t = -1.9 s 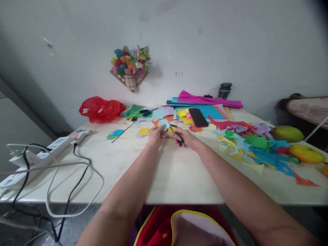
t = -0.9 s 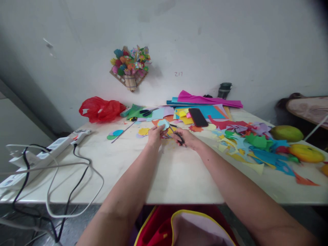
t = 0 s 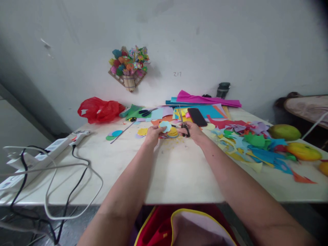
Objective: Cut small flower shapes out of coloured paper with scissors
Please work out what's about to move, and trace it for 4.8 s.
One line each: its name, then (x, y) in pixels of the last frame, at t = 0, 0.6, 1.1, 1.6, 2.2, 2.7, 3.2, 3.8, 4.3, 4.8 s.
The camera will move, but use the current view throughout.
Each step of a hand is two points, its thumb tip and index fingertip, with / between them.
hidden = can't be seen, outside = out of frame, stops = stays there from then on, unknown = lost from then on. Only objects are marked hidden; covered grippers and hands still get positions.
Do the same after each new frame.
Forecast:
black-handled scissors: (183, 124) (180, 126) (181, 124) (181, 127) (178, 134) stops
light blue paper circle: (165, 126) (174, 135) (172, 132) (166, 126) (162, 123) stops
left hand: (168, 127)/(164, 128) (176, 136)/(173, 135) (173, 131)/(169, 132) (167, 127)/(163, 129) (163, 124)/(157, 128) (164, 124)/(159, 128) stops
right hand: (176, 130)/(180, 125) (176, 133)/(178, 127) (174, 129)/(178, 125) (173, 129)/(177, 129) (169, 134)/(173, 137) stops

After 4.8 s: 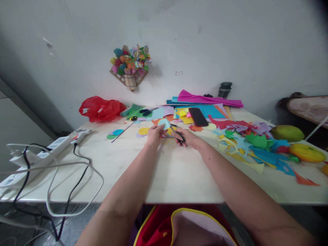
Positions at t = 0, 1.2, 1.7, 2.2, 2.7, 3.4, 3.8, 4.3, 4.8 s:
right hand: (170, 134)/(173, 137) (170, 135)/(174, 139) (174, 138)/(176, 139) (179, 144)/(179, 143) (178, 145)/(178, 143) (178, 145)/(178, 143) (178, 144)/(179, 142) (177, 144)/(179, 142) (176, 142)/(178, 142)

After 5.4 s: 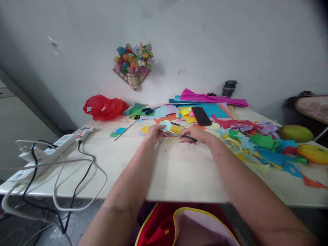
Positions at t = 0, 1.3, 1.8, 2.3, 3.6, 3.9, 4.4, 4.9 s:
black-handled scissors: (182, 136) (183, 124) (183, 123) (182, 124) (186, 130) (187, 133) (187, 124) (181, 125)
light blue paper circle: (166, 125) (171, 123) (172, 124) (169, 123) (164, 123) (165, 124) (172, 131) (176, 135)
left hand: (165, 126)/(162, 125) (172, 124)/(168, 125) (173, 124)/(169, 126) (170, 123)/(167, 125) (164, 124)/(162, 125) (165, 125)/(163, 125) (172, 131)/(167, 132) (177, 136)/(173, 135)
right hand: (178, 143)/(180, 141) (174, 129)/(179, 124) (174, 128)/(179, 124) (174, 128)/(179, 125) (181, 133)/(186, 136) (183, 137)/(184, 138) (183, 131)/(184, 126) (177, 132)/(177, 125)

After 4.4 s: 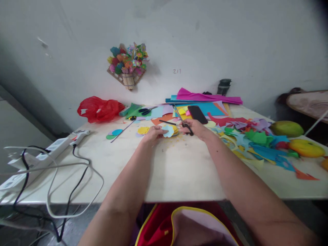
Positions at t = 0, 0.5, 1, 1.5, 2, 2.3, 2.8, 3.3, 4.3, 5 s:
black-handled scissors: (183, 123) (177, 125) (181, 121) (183, 121) (177, 130) stops
light blue paper circle: (168, 131) (173, 135) (171, 128) (171, 127) (162, 121) stops
left hand: (168, 131)/(163, 132) (173, 136)/(170, 135) (171, 129)/(168, 130) (171, 128)/(164, 130) (163, 122)/(157, 126) stops
right hand: (179, 131)/(180, 125) (173, 132)/(173, 125) (173, 124)/(177, 120) (173, 122)/(179, 121) (169, 131)/(173, 134) (168, 131)/(171, 136) (168, 130)/(171, 136) (167, 131)/(171, 136) (167, 133)/(171, 136) (170, 135)/(174, 136)

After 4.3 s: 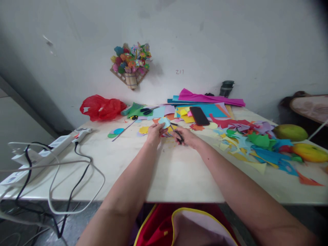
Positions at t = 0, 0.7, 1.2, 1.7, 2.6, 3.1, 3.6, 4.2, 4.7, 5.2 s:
black-handled scissors: (176, 133) (179, 132) (184, 135) (184, 135) (183, 136) (183, 136) (182, 136) (182, 136) (180, 135) (185, 130)
right hand: (168, 133)/(173, 136) (171, 135)/(176, 137) (180, 139)/(182, 142) (180, 141)/(180, 140) (180, 142)/(180, 140) (180, 141)/(179, 140) (179, 141)/(180, 140) (178, 141)/(179, 140) (176, 141)/(178, 140) (180, 136)/(181, 134)

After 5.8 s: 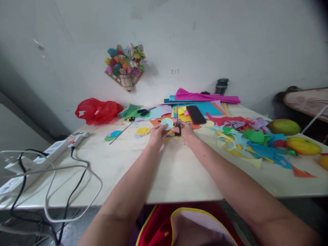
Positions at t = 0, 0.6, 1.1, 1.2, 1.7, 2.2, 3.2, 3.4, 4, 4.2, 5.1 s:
black-handled scissors: (178, 123) (177, 123) (184, 119) (184, 119) (178, 125) (178, 123) (177, 129) (180, 130) (181, 134) stops
light blue paper circle: (167, 124) (167, 123) (169, 128) (171, 129) (174, 135) (172, 132) (159, 122) (158, 123) (159, 123) stops
left hand: (168, 124)/(163, 128) (167, 123)/(162, 128) (170, 128)/(163, 132) (171, 130)/(163, 132) (174, 136)/(169, 135) (172, 133)/(167, 133) (159, 123)/(155, 127) (158, 123)/(154, 126) (160, 124)/(156, 126) (160, 125)/(157, 126) (161, 125)/(159, 125)
right hand: (168, 127)/(174, 124) (168, 128)/(174, 124) (176, 122)/(180, 120) (176, 123)/(179, 120) (173, 131)/(174, 125) (172, 129)/(174, 122) (171, 133)/(175, 133) (175, 135)/(178, 135) (178, 140)/(178, 140) stops

